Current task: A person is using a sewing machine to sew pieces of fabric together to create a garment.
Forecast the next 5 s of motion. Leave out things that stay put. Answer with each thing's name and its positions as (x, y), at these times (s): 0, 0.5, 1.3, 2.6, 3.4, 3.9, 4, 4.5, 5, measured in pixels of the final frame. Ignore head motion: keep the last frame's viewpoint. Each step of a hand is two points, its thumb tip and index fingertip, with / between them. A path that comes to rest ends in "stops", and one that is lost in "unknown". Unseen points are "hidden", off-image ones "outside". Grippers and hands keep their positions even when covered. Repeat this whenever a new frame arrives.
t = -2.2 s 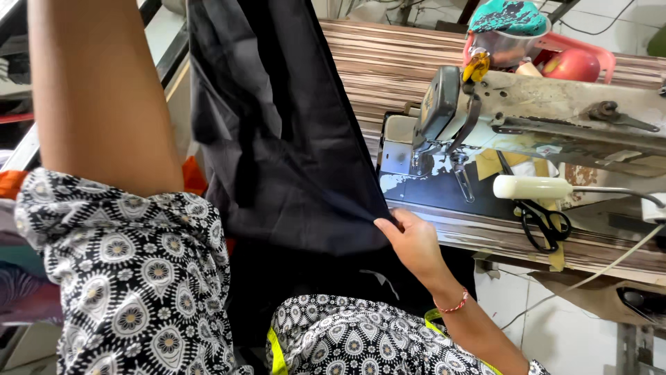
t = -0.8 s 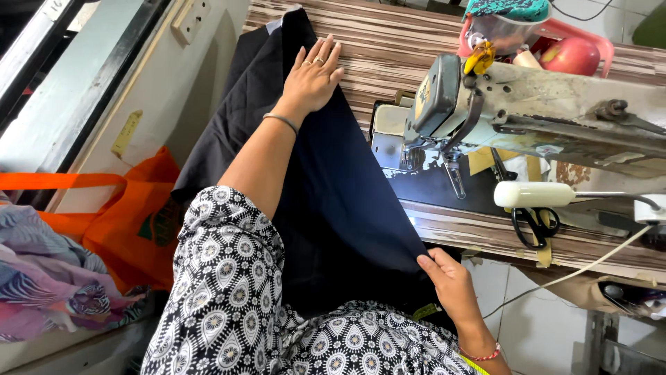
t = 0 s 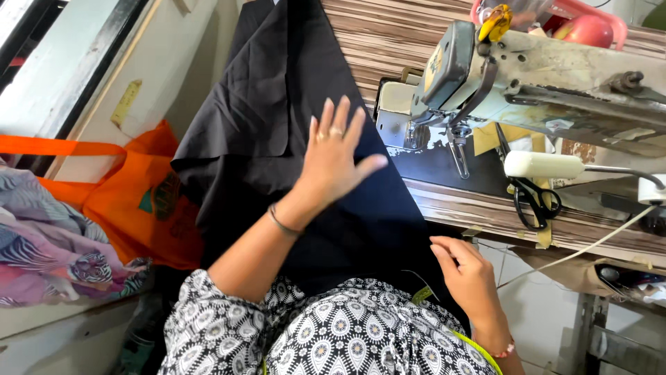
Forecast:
large black fabric panel: (302, 167) (296, 171) (129, 304) (223, 275) hidden hidden hidden hidden hidden
black fabric pieces with wide grey interfacing: hidden hidden hidden hidden hidden hidden (171, 348) (204, 71) (297, 89)
black fabric pieces with narrow grey facing: hidden hidden hidden hidden hidden hidden hidden (283, 120) (376, 139)
left hand: (379, 158)/(359, 113) (375, 212)/(359, 143) (65, 322)/(32, 313) (214, 293)/(211, 279) unknown
right hand: (436, 249)/(432, 241) (451, 204)/(449, 197) (452, 184)/(450, 178) (456, 182)/(453, 178) (447, 188)/(449, 181) stops

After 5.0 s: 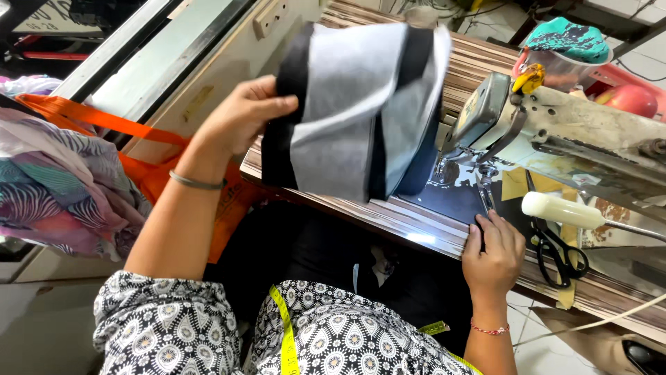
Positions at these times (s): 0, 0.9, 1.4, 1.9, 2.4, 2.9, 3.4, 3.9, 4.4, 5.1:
black fabric pieces with wide grey interfacing: (354, 109) (365, 138) (358, 140) (336, 106) (203, 264) (114, 371) (137, 346) hidden hidden hidden
black fabric pieces with narrow grey facing: (416, 167) (323, 105) (323, 105) (323, 105) (323, 105) (342, 126) (347, 132) (353, 159) (353, 156) (352, 216)
left hand: (289, 101)/(289, 91) (273, 192)/(266, 196) (284, 193)/(286, 199) (254, 71)/(271, 62) unknown
right hand: (478, 224)/(479, 217) (471, 223)/(467, 219) (405, 218)/(402, 213) (377, 225)/(401, 194) (326, 228)/(327, 185) (329, 223)/(316, 188) (357, 216)/(333, 198) (402, 247)/(372, 232) (393, 254)/(386, 215) (371, 187)/(385, 159)

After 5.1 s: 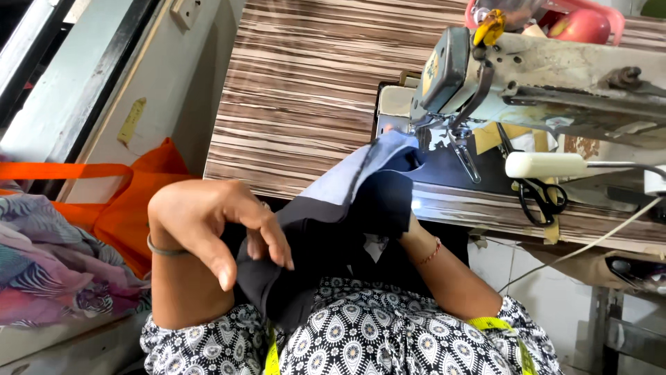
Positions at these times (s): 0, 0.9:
black fabric pieces with narrow grey facing: (333, 214) (286, 136)
left hand: (246, 263)/(285, 246) (222, 59)/(229, 66)
right hand: (346, 177)/(354, 144) (316, 187)/(332, 180)

